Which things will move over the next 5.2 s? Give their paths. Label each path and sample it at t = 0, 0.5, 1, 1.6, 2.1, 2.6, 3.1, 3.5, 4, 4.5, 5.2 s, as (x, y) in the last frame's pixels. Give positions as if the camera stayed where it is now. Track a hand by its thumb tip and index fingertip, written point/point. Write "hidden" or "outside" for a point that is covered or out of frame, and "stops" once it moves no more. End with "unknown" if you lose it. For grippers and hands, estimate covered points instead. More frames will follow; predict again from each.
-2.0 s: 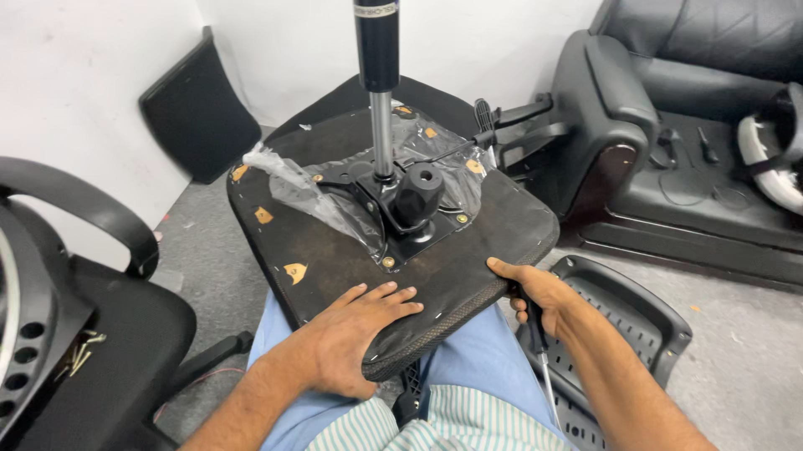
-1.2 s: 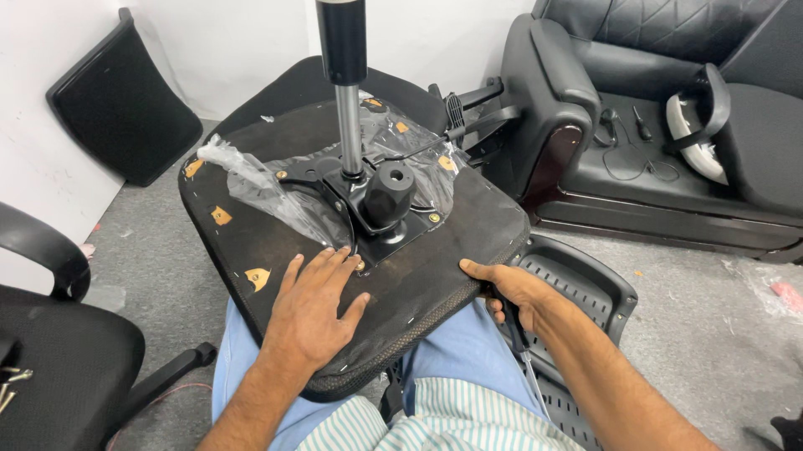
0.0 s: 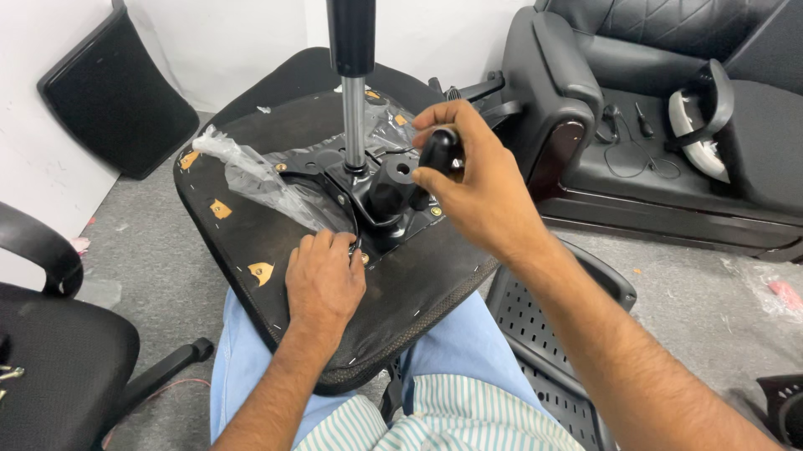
black-handled screwdriver: (423, 188) (423, 190) (387, 187) (369, 195) (358, 199) (360, 198) (361, 199) (366, 195) (364, 196) (374, 197) (371, 193)
left hand: (361, 253)/(353, 240) (360, 255)/(354, 248) (361, 261)/(367, 246) stops
right hand: (419, 177)/(426, 131) (418, 181)/(421, 119) (380, 178)/(383, 116) (356, 192)/(356, 129) (338, 181)/(338, 132) (343, 178)/(337, 135) (351, 179)/(337, 144) (354, 174)/(351, 136) (346, 169)/(352, 134) (372, 174)/(364, 142) (363, 132)/(354, 132)

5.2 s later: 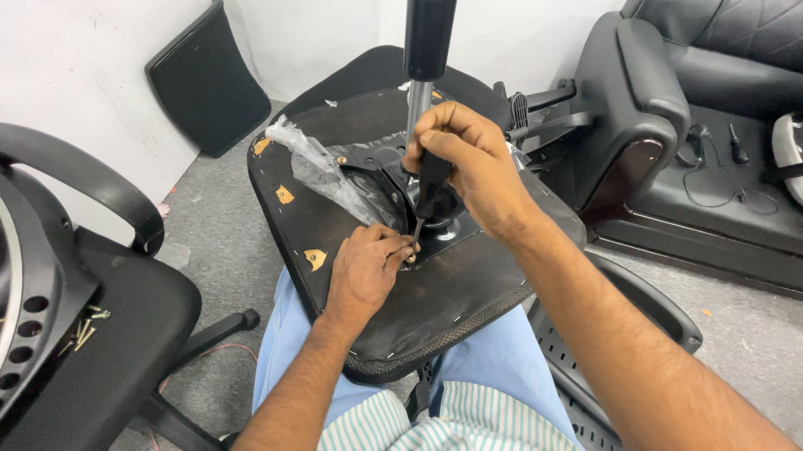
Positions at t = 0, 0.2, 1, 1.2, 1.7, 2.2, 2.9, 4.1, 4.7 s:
black-handled screwdriver: (428, 195) (425, 197) (426, 199) (429, 201) (426, 197) (414, 203) (407, 203) (398, 208) (405, 201)
right hand: (429, 134)/(419, 134) (410, 113)/(405, 136) (415, 112)/(441, 161) (422, 113)/(455, 158) (422, 106)/(416, 147) (416, 101)/(408, 164) (386, 107)/(407, 167) (388, 108)/(394, 172) (378, 117)/(393, 179)

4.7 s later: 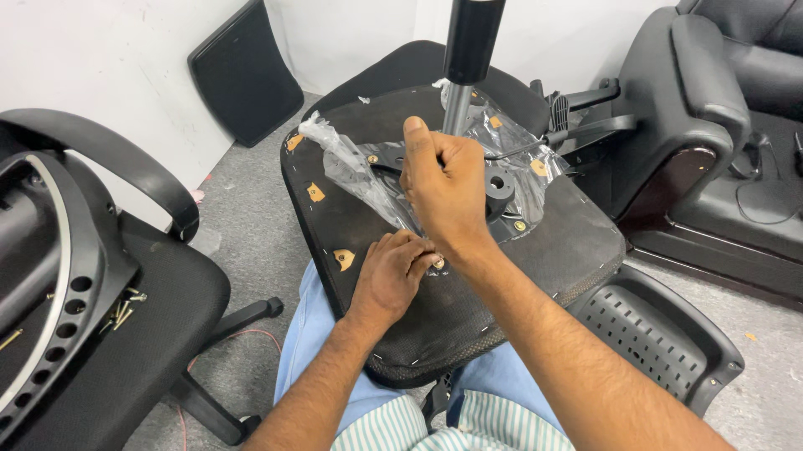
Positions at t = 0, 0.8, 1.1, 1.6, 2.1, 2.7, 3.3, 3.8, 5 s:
black-handled screwdriver: (438, 207) (444, 204) (442, 208) (447, 207) (449, 211) (455, 210) (453, 204) (452, 206) (466, 217)
right hand: (415, 120)/(427, 184) (423, 158)/(419, 142) (417, 187)/(438, 142) (430, 185)/(449, 141) (433, 185)/(447, 149) (444, 190)/(446, 152) (436, 154)/(428, 143) (429, 112)/(432, 168) (451, 126)/(492, 179)

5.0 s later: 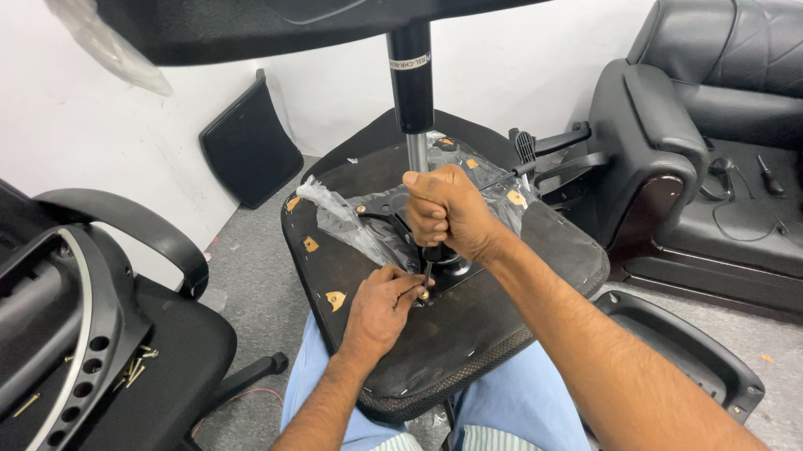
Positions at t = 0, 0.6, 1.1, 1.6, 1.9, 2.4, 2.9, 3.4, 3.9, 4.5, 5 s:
black-handled screwdriver: (432, 247) (422, 241) (424, 242) (421, 241) stops
right hand: (411, 173)/(450, 213) (392, 162)/(393, 198) (422, 146)/(427, 204) (398, 165)/(427, 211) (400, 182)/(406, 179) (406, 226)/(408, 184) (398, 242)/(399, 188) (404, 232)/(395, 190) (396, 229)/(401, 185) (413, 223)/(408, 182) (411, 227)/(402, 180)

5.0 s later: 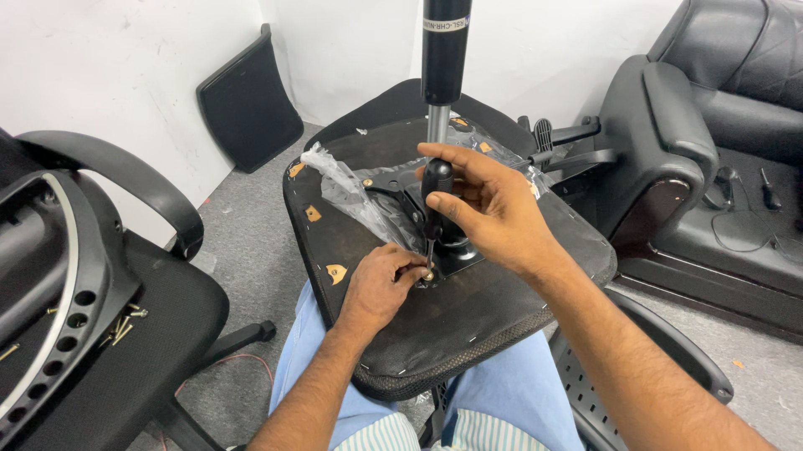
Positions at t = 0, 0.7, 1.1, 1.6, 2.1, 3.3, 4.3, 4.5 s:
left hand: (427, 272)/(427, 265) (428, 272)/(428, 265) (428, 273)/(425, 266) (428, 272)/(427, 265) (425, 272)/(432, 264) (429, 272)/(426, 264) (411, 244)/(419, 230) (412, 219)/(417, 184)
right hand: (430, 202)/(424, 151) (434, 196)/(431, 143) (426, 193)/(432, 151) (424, 200)/(435, 151) (439, 202)/(429, 147) (424, 194)/(451, 157) (421, 195)/(429, 153) (429, 200)/(419, 153)

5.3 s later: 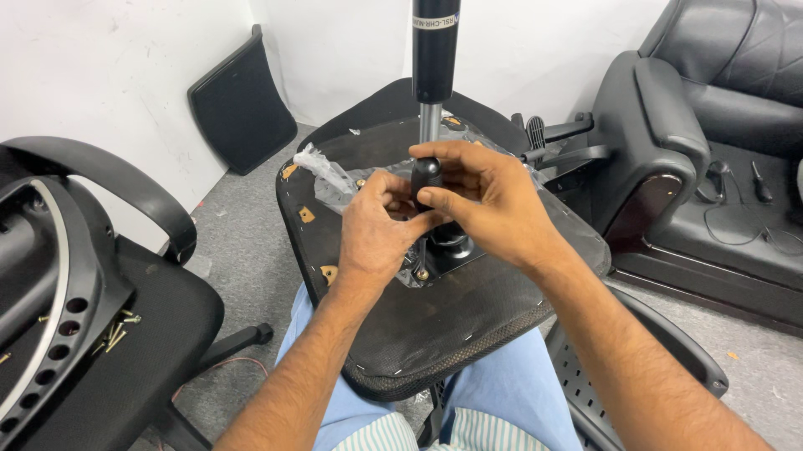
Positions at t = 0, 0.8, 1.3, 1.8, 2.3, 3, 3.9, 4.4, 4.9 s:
left hand: (449, 212)/(416, 193) (447, 213)/(437, 195) (442, 220)/(439, 206) (449, 224)/(437, 207) (443, 222)/(439, 211) (441, 224)/(446, 215) (443, 229)/(427, 217) (440, 221)/(429, 210) (437, 222)/(428, 212)
right hand: (424, 199)/(417, 154) (429, 188)/(444, 147) (433, 194)/(425, 150) (432, 191)/(432, 149) (418, 197)/(414, 146) (411, 195)/(441, 165) (418, 198)/(411, 150) (405, 199)/(407, 151) (401, 201)/(408, 152)

